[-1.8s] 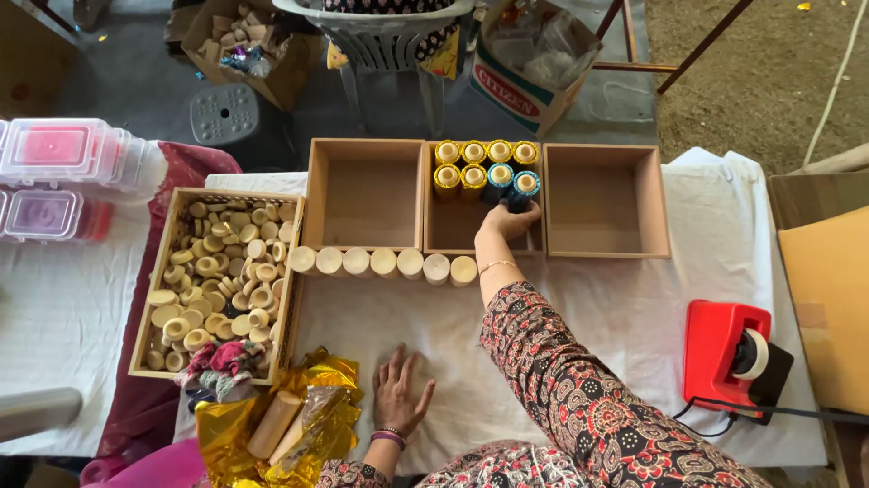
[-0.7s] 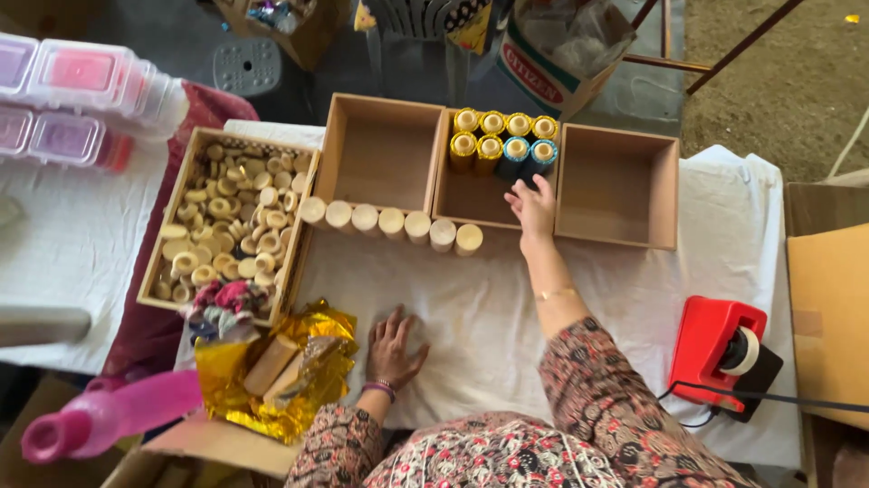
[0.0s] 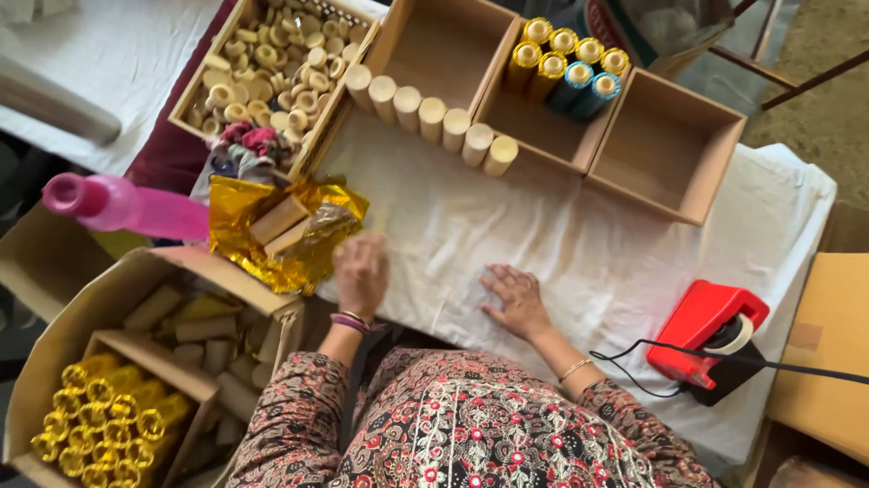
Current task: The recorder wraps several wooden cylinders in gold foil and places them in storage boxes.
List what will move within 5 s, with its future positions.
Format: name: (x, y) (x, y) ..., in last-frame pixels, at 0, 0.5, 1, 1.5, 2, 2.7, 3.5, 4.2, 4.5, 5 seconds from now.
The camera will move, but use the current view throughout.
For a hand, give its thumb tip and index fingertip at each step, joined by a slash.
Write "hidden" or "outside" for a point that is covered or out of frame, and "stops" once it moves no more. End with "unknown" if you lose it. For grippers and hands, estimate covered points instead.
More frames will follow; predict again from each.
pale wooden cylinder: (500, 156) (500, 156) (500, 156) (500, 156) (500, 156) (500, 156) (500, 156) (500, 156) (500, 156) (511, 189)
gold foil sheet: hidden hidden (323, 223) (355, 236) (449, 258) (460, 251) (470, 247) (475, 255) (466, 233) (473, 252)
pile of gold foil sheets: (285, 233) (286, 239) (274, 243) (274, 247) (281, 245) stops
tan wooden cylinder: (278, 220) (283, 223) (298, 234) (278, 230) (271, 248) stops
tan wooden cylinder: (289, 239) (293, 241) (313, 255) (301, 248) (292, 264) stops
left hand: (385, 252)/(382, 238) (303, 240)/(277, 207) (318, 272)/(309, 213) (319, 266)/(277, 207) (389, 257)/(362, 209) (414, 241)/(419, 212) (424, 226)/(411, 187) (443, 295)/(459, 255) (443, 287)/(460, 256) (436, 297)/(459, 258)
right hand: (483, 307)/(482, 278) (427, 295)/(424, 283) (343, 262)/(320, 234) (403, 251)/(400, 248) (490, 237)/(488, 239) (494, 272)/(501, 255) (440, 302)/(472, 248) (505, 230)/(517, 205) (515, 208)/(527, 168) (504, 201)/(517, 173)

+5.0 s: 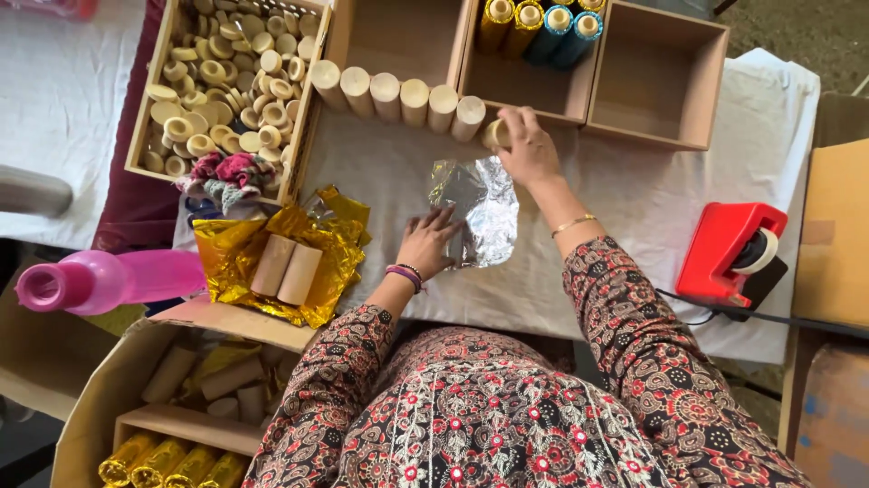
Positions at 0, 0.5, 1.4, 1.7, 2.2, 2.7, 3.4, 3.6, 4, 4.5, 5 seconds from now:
pale wooden cylinder: (500, 134) (464, 213) (460, 239) (458, 239) (458, 238) (465, 229) stops
left hand: (451, 265)/(463, 219) (453, 265)/(456, 230) (432, 269)/(442, 259) (433, 263)/(445, 252) (436, 263)/(446, 255) (441, 237)/(445, 221) (439, 227)/(440, 215) stops
right hand: (494, 148)/(501, 115) (455, 235)/(450, 192) (465, 257)/(455, 219) (456, 257)/(452, 220) (461, 257)/(451, 224) (471, 253)/(467, 226) (469, 257)/(461, 240) (461, 252)/(456, 229) (468, 234)/(488, 185) (524, 216)/(540, 184) (470, 250)/(459, 230)

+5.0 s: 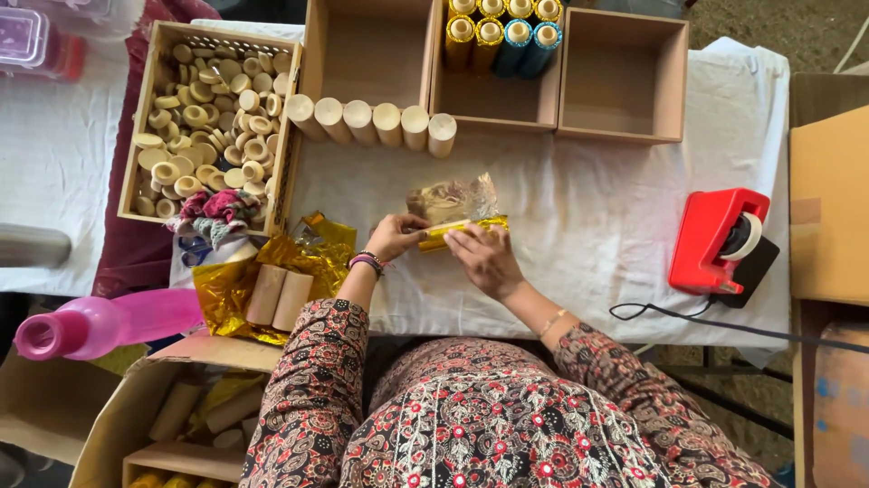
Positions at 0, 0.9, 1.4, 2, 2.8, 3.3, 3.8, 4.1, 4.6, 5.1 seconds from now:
pale wooden cylinder: (451, 230) (443, 219) (437, 214) (441, 210) (440, 197) (482, 222) (517, 238) (533, 249) (548, 253) (561, 252)
gold foil sheet: (456, 214) (447, 205) (450, 206) (459, 201) (450, 190) (488, 208) (519, 221) (529, 236) (541, 238) (553, 241)
left hand: (426, 233)/(427, 226) (431, 247)/(423, 221) (421, 232)/(417, 214) (433, 237)/(422, 212) (432, 224)/(417, 202) (481, 253)/(481, 242) (525, 283)/(515, 256) (521, 267)/(510, 229) (539, 258)/(531, 235) (541, 243)/(541, 234)
right hand: (461, 254)/(447, 236) (451, 217)/(433, 208) (438, 225)/(435, 213) (430, 205)/(428, 206) (480, 230)/(484, 205) (490, 246)/(486, 227) (517, 265)/(514, 243) (531, 278)/(539, 239) (538, 283)/(547, 239) (541, 275)/(559, 231)

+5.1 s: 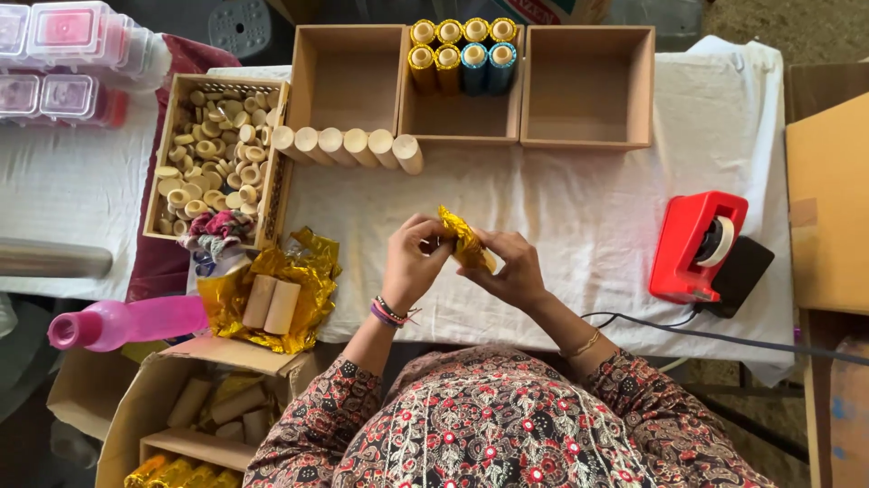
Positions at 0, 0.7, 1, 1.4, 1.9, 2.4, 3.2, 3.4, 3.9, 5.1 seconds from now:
pale wooden cylinder: (472, 249) (487, 254) (492, 243) (477, 252) (407, 254) (363, 232) (355, 214) (345, 213) (349, 221) (371, 186)
gold foil sheet: (464, 239) (479, 248) (485, 240) (470, 253) (399, 254) (354, 230) (347, 211) (339, 212) (342, 220) (370, 185)
round wooden cap: hidden hidden hidden hidden hidden (223, 201) (295, 213) (302, 206) (323, 215) (355, 180)
left hand: (449, 240)/(450, 232) (464, 242)/(458, 240) (469, 242)/(470, 231) (464, 258)/(460, 212) (416, 257)/(434, 232) (241, 206)/(216, 200) (366, 242)/(348, 216) (375, 238)/(364, 211) (376, 238)/(378, 205) (358, 220)/(354, 196)
right hand: (459, 272)/(471, 230) (471, 272)/(481, 230) (478, 260)/(488, 222) (480, 267)/(480, 234) (438, 271)/(433, 238) (404, 257)/(402, 220) (398, 244)/(397, 206) (391, 247)/(391, 208) (389, 246)/(390, 209) (405, 209)/(418, 178)

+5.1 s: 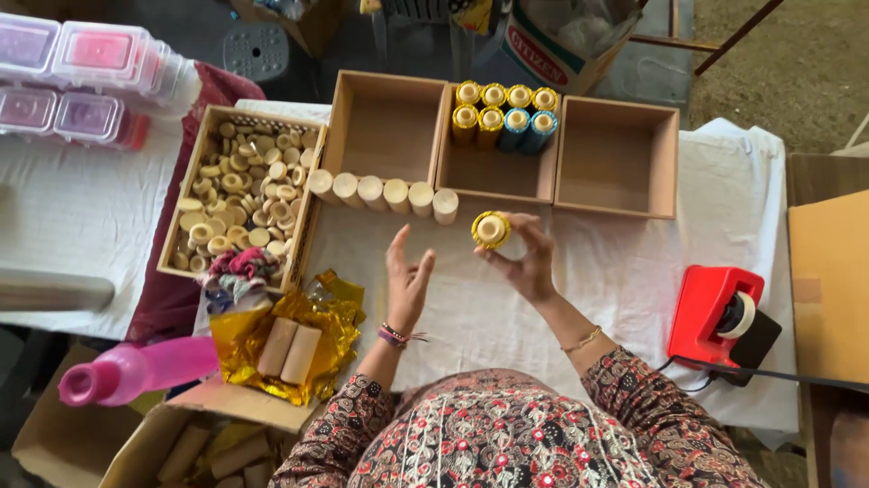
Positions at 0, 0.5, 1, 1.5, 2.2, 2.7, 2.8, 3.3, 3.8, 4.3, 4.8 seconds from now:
pale wooden cylinder: (493, 233) (481, 149) (470, 148) (466, 145) (444, 125) stops
gold foil sheet: (492, 232) (481, 149) (470, 148) (466, 145) (444, 125) stops
round wooden cap: (490, 229) (486, 139) (470, 142) (465, 139) (444, 117) stops
gold foil sheet: hidden hidden hidden hidden hidden hidden hidden hidden (314, 305) (327, 264) (308, 287)
pile of gold foil sheets: (288, 342) (288, 342) (288, 342) (288, 342) (288, 342) (288, 342) (288, 342) (276, 309) (273, 318) (297, 308) (319, 320)
tan wooden cylinder: (276, 347) (276, 347) (276, 347) (276, 347) (276, 347) (276, 347) (276, 347) (262, 308) (249, 312) (247, 306) (265, 308)
tan wooden cylinder: (300, 354) (300, 354) (300, 354) (300, 354) (300, 354) (300, 354) (300, 354) (283, 318) (275, 317) (273, 312) (288, 314)
left hand: (422, 254)/(409, 227) (434, 310)/(418, 268) (438, 311)/(422, 267) (438, 310)/(423, 266) (432, 309)/(418, 261) (403, 298)/(397, 276) (367, 289)/(358, 276) (298, 333)/(247, 294) (299, 329)/(232, 296) (275, 324)/(231, 293) (274, 333)/(258, 297)
right hand: (478, 248)/(499, 220) (458, 156)/(493, 148) (453, 160)/(485, 144) (456, 167)/(486, 148) (472, 161)/(494, 142) (487, 293)/(480, 268) (485, 295)/(479, 273) (368, 320)/(358, 305) (317, 289)/(316, 280) (359, 258)/(360, 251) (335, 273)/(341, 233)

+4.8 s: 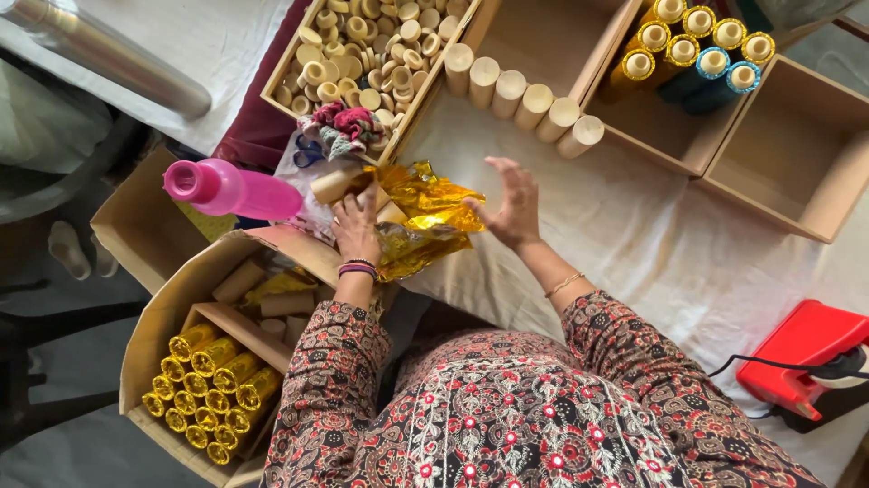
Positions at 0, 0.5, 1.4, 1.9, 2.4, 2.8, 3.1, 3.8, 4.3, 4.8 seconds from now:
gold foil sheet: (434, 201) (444, 202) (439, 195) (540, 159) (555, 253) (580, 264) (593, 258) (580, 249) (566, 263) (560, 250)
pile of gold foil sheets: (414, 233) (414, 228) (402, 233) (405, 221) stops
tan wooden cylinder: (369, 202) (377, 210) (393, 222) (391, 222) (383, 226) stops
tan wooden cylinder: (388, 217) (400, 222) (410, 236) (409, 238) (399, 241) stops
left hand: (366, 229)/(366, 189) (415, 236)/(357, 194) (415, 257)/(383, 206) (413, 262)/(386, 200) (522, 246)/(494, 186) (561, 244)/(547, 240) (585, 237)/(570, 233) (521, 239)/(510, 220) (554, 286)/(563, 239) (555, 283)/(556, 232)
right hand: (465, 197)/(489, 158) (445, 258)/(435, 209) (460, 198)/(462, 190) (581, 166)/(570, 148) (597, 242)/(594, 217) (686, 278)/(656, 229) (620, 279)/(641, 245) (638, 230)/(638, 221) (610, 218)/(624, 194) (572, 244)/(585, 209)

